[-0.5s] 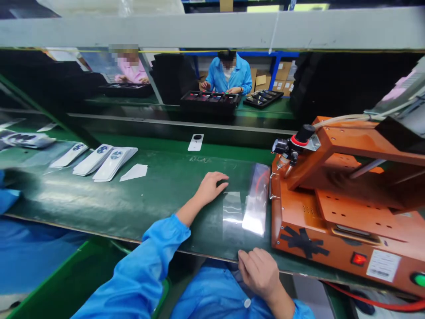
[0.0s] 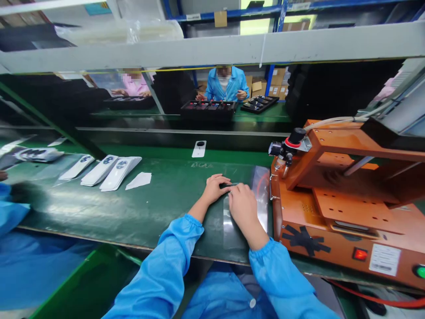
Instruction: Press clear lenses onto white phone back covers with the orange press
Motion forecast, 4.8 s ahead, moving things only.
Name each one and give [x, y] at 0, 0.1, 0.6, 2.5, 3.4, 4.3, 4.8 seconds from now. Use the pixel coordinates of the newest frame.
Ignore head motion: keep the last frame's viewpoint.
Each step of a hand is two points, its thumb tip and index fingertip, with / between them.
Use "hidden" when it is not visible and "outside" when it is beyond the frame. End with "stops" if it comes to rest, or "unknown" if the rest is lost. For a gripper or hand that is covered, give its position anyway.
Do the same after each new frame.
white phone back cover: [199, 149] [199, 149] [199, 149] [208, 211] [219, 236] stops
clear plastic film strip: [230, 223] [231, 224] [232, 228] [236, 209] stops
left hand: [230, 189]/[231, 185] [230, 189]/[230, 188] [231, 194]/[233, 189] [204, 215]/[208, 207] [232, 273]/[225, 243] stops
right hand: [232, 195]/[231, 195] [233, 189]/[231, 187] [234, 190]/[233, 190] [241, 242]/[238, 242] [219, 218]/[218, 222] [223, 217]/[223, 219] [223, 221]/[225, 212]

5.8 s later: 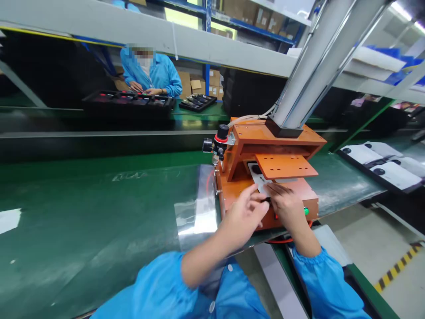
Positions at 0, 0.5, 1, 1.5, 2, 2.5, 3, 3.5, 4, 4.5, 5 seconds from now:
white phone back cover: [260, 180] [254, 167] [258, 179] [258, 183] [262, 185] [262, 185] [262, 185] hidden hidden hidden hidden
white phone back cover: hidden hidden [261, 255] [254, 257] [260, 248] [256, 244] [282, 249] [296, 253] hidden hidden hidden
left hand: [263, 205]/[258, 188] [277, 174]/[279, 168] [250, 262]/[245, 272] [240, 266]/[243, 269] [241, 259]/[240, 266] [243, 254]/[239, 264] [262, 300]/[267, 272] [223, 304]/[232, 299] [184, 272]/[186, 250] [164, 205]/[165, 200] [170, 198]/[169, 191]
right hand: [271, 194]/[264, 187] [273, 190]/[272, 190] [273, 192]/[264, 184] [265, 201]/[262, 185] [305, 225]/[309, 212] [307, 229]/[306, 216] unknown

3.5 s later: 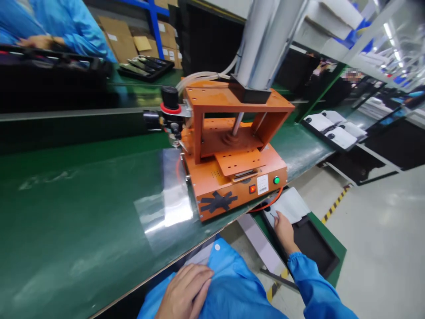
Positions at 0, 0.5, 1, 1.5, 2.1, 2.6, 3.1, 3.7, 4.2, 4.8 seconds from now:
clear plastic film strip: [153, 220] [153, 220] [153, 220] [153, 220] [144, 229] [136, 227] [138, 228] [133, 226] [127, 232] [136, 224]
left hand: [206, 282]/[215, 275] [161, 265]/[159, 245] [120, 202]/[121, 196] [130, 193]/[126, 184] [127, 194]/[129, 191] [126, 195]/[127, 195] [129, 196]/[133, 196] [128, 196]/[130, 195] [127, 195]/[128, 198] [121, 193]/[125, 187]
right hand: [277, 219]/[277, 214] [232, 245]/[227, 243] [161, 248]/[150, 250] [127, 223]/[123, 223] [135, 196]/[128, 184] [135, 193]/[128, 188] [138, 195]/[135, 197] [139, 194]/[132, 195] [136, 193]/[128, 192] [134, 195]/[133, 194]

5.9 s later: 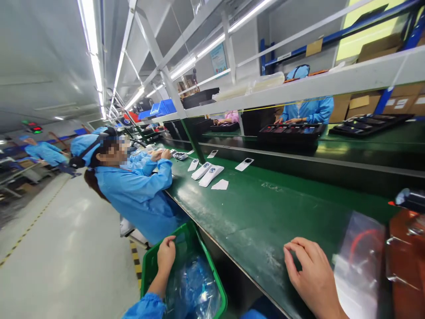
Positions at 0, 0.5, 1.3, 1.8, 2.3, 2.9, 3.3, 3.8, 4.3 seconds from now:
white phone back cover: [244, 164] [244, 164] [262, 166] hidden hidden [287, 261] [288, 270] [288, 276] [287, 274]
small clear lens film: hidden hidden hidden hidden hidden hidden [301, 246] [294, 253] [287, 259]
left hand: [171, 241]/[175, 238] [204, 215]/[202, 209] [260, 174]/[252, 173] unknown
right hand: [287, 250]/[288, 247] [291, 249]/[290, 246] [290, 254]/[284, 254] [291, 250]/[288, 248] [292, 249]/[289, 247] [310, 237]/[307, 241] [311, 250]/[311, 257] [305, 244]/[307, 253] [292, 253]/[295, 263]

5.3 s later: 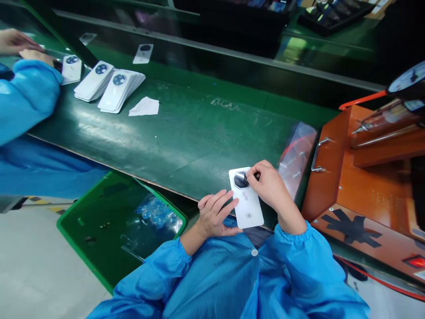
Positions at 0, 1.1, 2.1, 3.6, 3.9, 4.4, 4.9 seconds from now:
white phone back cover: hidden hidden [373, 306] [346, 265] [344, 277] outside [357, 291]
white phone back cover: [246, 197] outside hidden hidden hidden hidden hidden
left hand: [243, 231]/[238, 199] [312, 243]/[319, 225] [367, 301]/[349, 297] [322, 263]/[311, 265] [326, 272]/[317, 273] [304, 274]/[317, 274] [274, 222]/[289, 213]
right hand: [250, 174]/[249, 178] [393, 299]/[387, 274] outside outside outside outside [360, 296]/[366, 289]

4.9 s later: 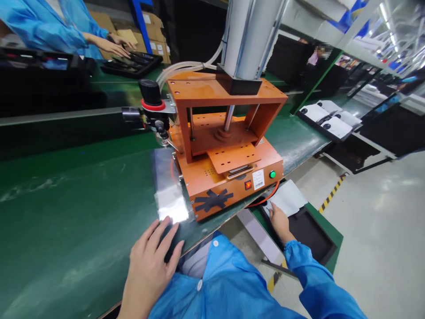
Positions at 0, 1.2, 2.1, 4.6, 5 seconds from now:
white phone back cover: hidden outside outside [22, 206] [84, 279]
left hand: [178, 242]/[178, 225] [140, 252]/[135, 239] [138, 246]/[139, 242] outside [126, 291]/[103, 270]
right hand: [270, 209]/[270, 202] [170, 244]/[159, 244] [142, 246]/[139, 245] unknown

